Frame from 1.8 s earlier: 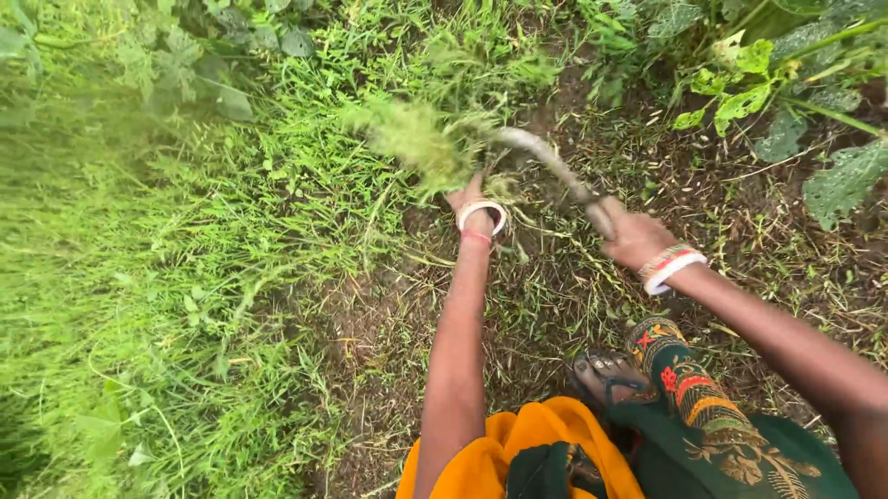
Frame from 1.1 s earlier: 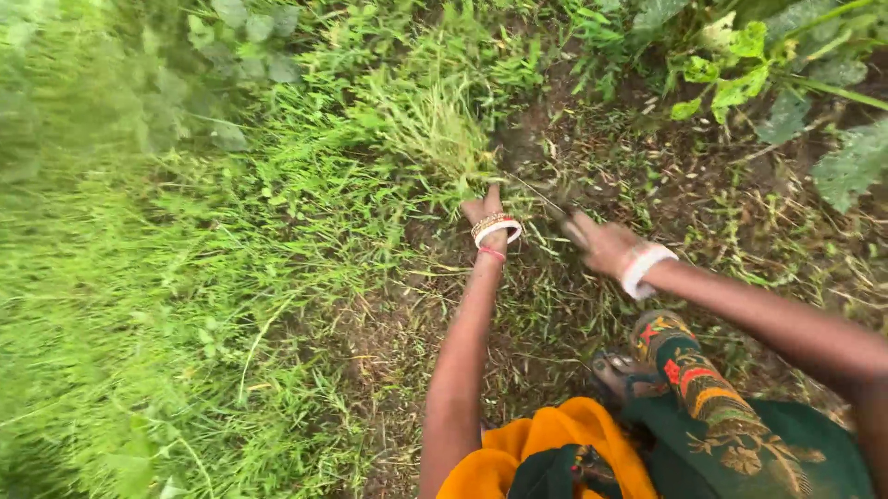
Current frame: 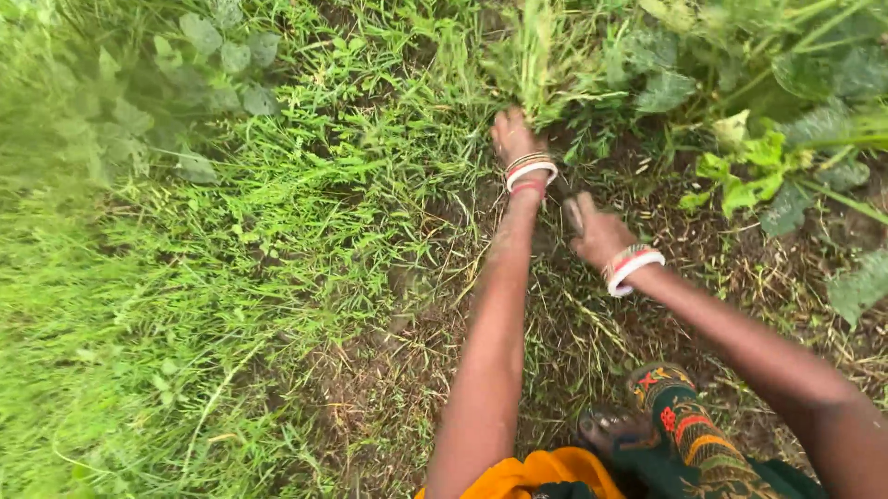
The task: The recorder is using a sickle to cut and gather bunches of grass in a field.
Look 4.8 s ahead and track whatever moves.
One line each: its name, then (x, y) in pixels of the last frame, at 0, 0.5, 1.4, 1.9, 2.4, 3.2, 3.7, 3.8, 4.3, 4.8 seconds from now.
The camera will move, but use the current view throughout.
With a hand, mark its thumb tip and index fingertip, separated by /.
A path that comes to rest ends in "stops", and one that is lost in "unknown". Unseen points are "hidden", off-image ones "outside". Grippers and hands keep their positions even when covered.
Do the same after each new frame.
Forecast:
curved metal sickle with wooden handle: (566, 187) (591, 228) (550, 151) (578, 182) (583, 230) (588, 235) (619, 172) (620, 169) (621, 199) (601, 232)
large bunch of long grass: (538, 69) (568, 107) (488, 56) (406, 88) (406, 80) (531, 135) (339, 245) (436, 191) (577, 151) (555, 142)
left hand: (524, 120)/(508, 111) (542, 163)/(527, 138) (501, 118)/(472, 101) (464, 114)/(428, 147) (468, 120)/(453, 145) (495, 183)/(493, 166) (404, 247)/(379, 236) (452, 228)/(439, 214) (524, 175)/(519, 158) (522, 199)/(512, 174)
right hand: (581, 238)/(583, 207) (624, 301)/(627, 258) (584, 212)/(576, 180) (611, 260)/(614, 222) (614, 290)/(614, 257) (612, 287)/(610, 253) (643, 258)/(655, 219) (641, 257)/(654, 218) (636, 263)/(644, 217) (632, 286)/(625, 257)

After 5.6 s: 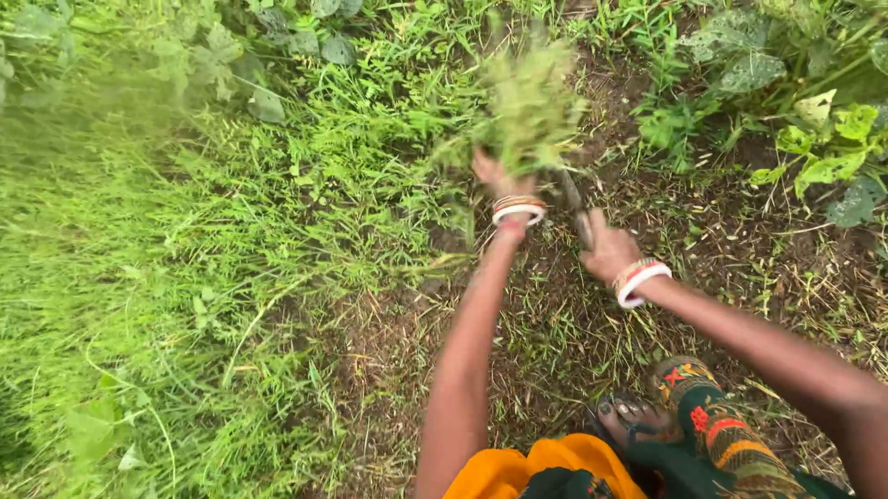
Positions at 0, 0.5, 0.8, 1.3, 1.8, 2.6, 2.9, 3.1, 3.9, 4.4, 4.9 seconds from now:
curved metal sickle with wooden handle: (572, 198) (562, 219) (561, 220) (624, 277) (550, 211) (577, 246) (548, 247) (542, 262) (578, 283) (541, 247) (563, 224)
large bunch of long grass: (530, 108) (561, 97) (554, 133) (581, 200) (501, 137) (564, 269) (540, 205) (530, 197) (504, 267) (380, 433) hidden
left hand: (532, 189)/(511, 163) (531, 166)/(518, 139) (523, 190)/(507, 167) (528, 229)/(523, 206) (480, 198)/(467, 173) (498, 277)/(507, 267) (480, 225)/(484, 211) (474, 221)/(467, 201) (437, 291)/(443, 262) (354, 484)/(339, 449) unknown
right hand: (588, 257)/(591, 227) (588, 281)/(583, 235) (587, 280)/(589, 246) (633, 325)/(643, 288) (577, 267)/(573, 246) (617, 318)/(619, 286) (570, 295)/(567, 262) (574, 312)/(567, 277) (613, 343)/(606, 302) (586, 323)/(582, 290) (603, 311)/(604, 268)

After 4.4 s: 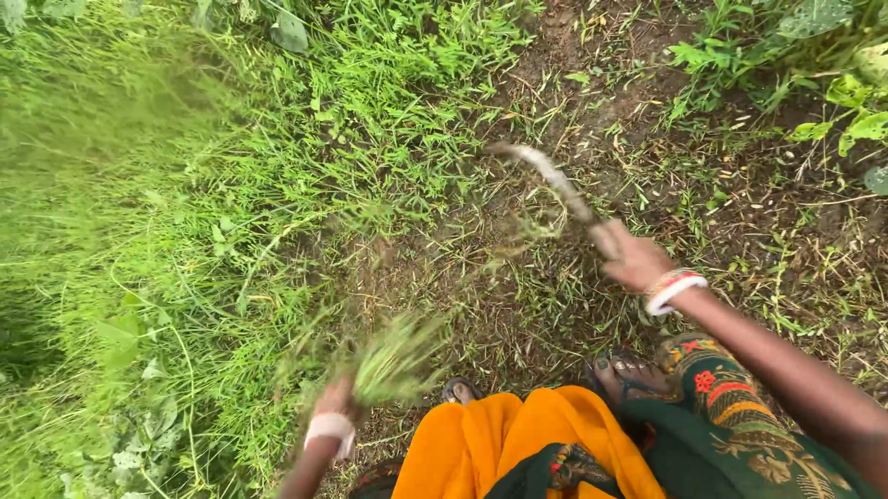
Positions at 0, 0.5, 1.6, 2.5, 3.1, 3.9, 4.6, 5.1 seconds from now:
curved metal sickle with wooden handle: (568, 191) (592, 168) (643, 223) (616, 164) (569, 57) (553, 183) (537, 92) (513, 57)
small bunch of leafy grass: hidden hidden hidden (441, 189) (495, 95) (507, 91) (473, 59) (473, 44)
right hand: (604, 268)/(604, 236) (623, 256)/(629, 215) (675, 311)/(673, 276) (635, 251)/(648, 205) (580, 149)/(592, 112) (576, 238)/(573, 203) (566, 165)/(556, 133) (549, 124)/(538, 97)

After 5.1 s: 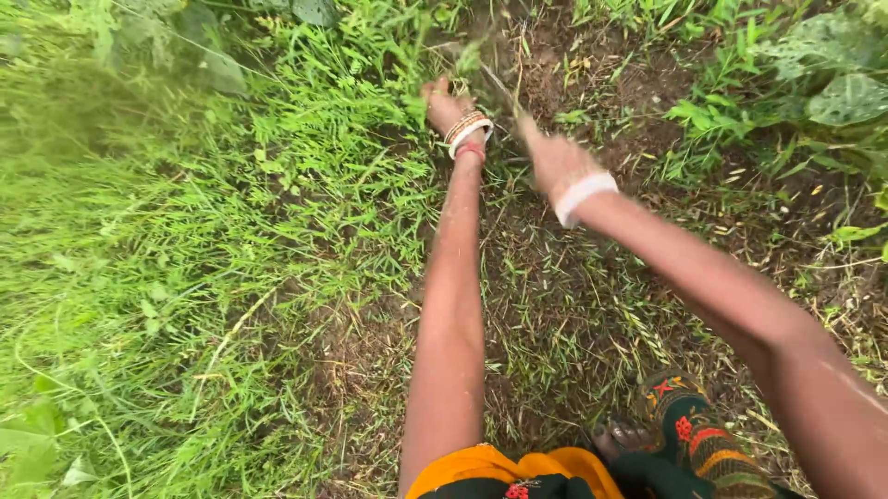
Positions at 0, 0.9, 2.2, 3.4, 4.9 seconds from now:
curved metal sickle with wooden handle: (505, 91) (557, 181) (496, 130) (575, 170) (519, 225)
small bunch of leafy grass: (451, 69) (514, 254) (467, 74) (581, 206) (439, 200)
left hand: (453, 89)/(446, 79) (492, 252)/(487, 245) (505, 99)/(475, 93) (563, 223)/(569, 211) (458, 223)/(452, 218)
right hand: (549, 165)/(535, 136) (595, 271)/(588, 224) (517, 185)/(518, 144) (581, 291)/(602, 237) (548, 309)/(548, 259)

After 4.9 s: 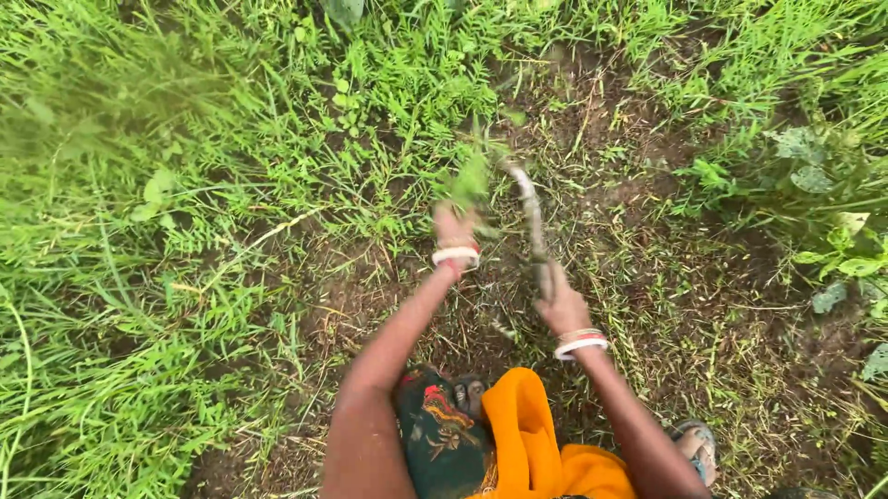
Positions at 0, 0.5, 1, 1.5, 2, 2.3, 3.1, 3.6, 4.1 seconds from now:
curved metal sickle with wooden handle: (536, 225) (496, 226) (519, 236) (496, 267) (523, 234) (478, 242) (479, 288) (489, 260) (457, 257)
small bunch of leafy grass: (469, 184) (501, 161) (484, 201) (472, 163) (431, 211) (440, 191) (476, 220) (438, 230) (469, 191)
left hand: (480, 209)/(474, 205) (480, 182)/(473, 161) (469, 221)/(466, 205) (479, 190)/(468, 186) (442, 248)/(441, 243) (460, 221)/(425, 195) (465, 244)/(456, 226) (438, 239)/(412, 218) (443, 209)/(444, 194)
right hand: (541, 302)/(551, 260) (508, 279)/(509, 240) (531, 307)/(532, 284) (511, 331)/(517, 285) (537, 314)/(543, 270) (496, 310)/(495, 268) (501, 348)/(505, 308) (504, 328)/(511, 287) (469, 309)/(474, 273)

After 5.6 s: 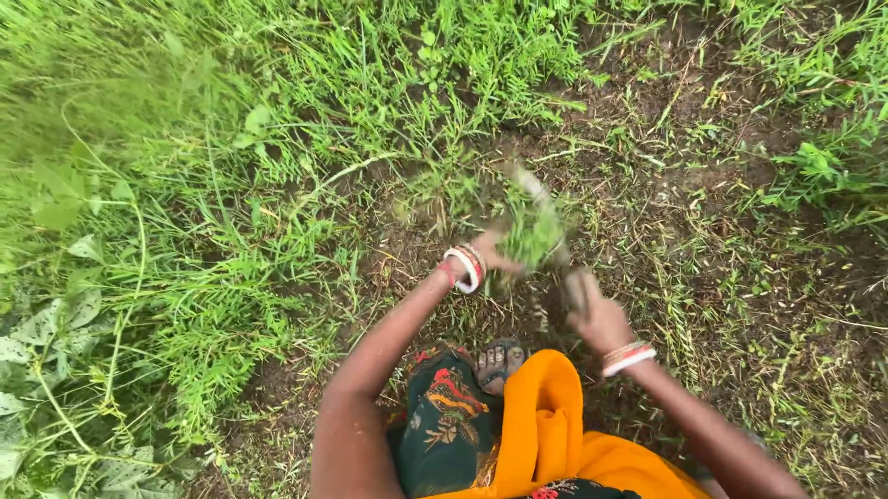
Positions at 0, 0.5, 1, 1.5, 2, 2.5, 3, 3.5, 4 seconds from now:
curved metal sickle with wooden handle: (556, 243) (530, 217) (504, 217) (485, 231) (522, 203) (478, 218) (499, 283) (650, 178) (560, 171)
small bunch of leafy grass: (530, 236) (472, 167) (473, 141) (465, 148) (395, 167) (466, 133) (473, 100) (477, 103) (521, 104)
left hand: (521, 260)/(507, 220) (484, 195)/(463, 182) (481, 170)/(465, 165) (467, 177)/(451, 173) (423, 179)/(412, 176) (433, 159)/(436, 152) (469, 140)/(443, 111) (498, 134)/(480, 133) (532, 139)/(511, 140)
right hand: (573, 315)/(576, 272) (540, 283)/(543, 243) (517, 278)/(519, 232) (503, 287)/(499, 251) (544, 276)/(541, 239) (499, 270)/(494, 230) (537, 334)/(533, 308) (631, 260)/(663, 224) (554, 236)/(578, 207)

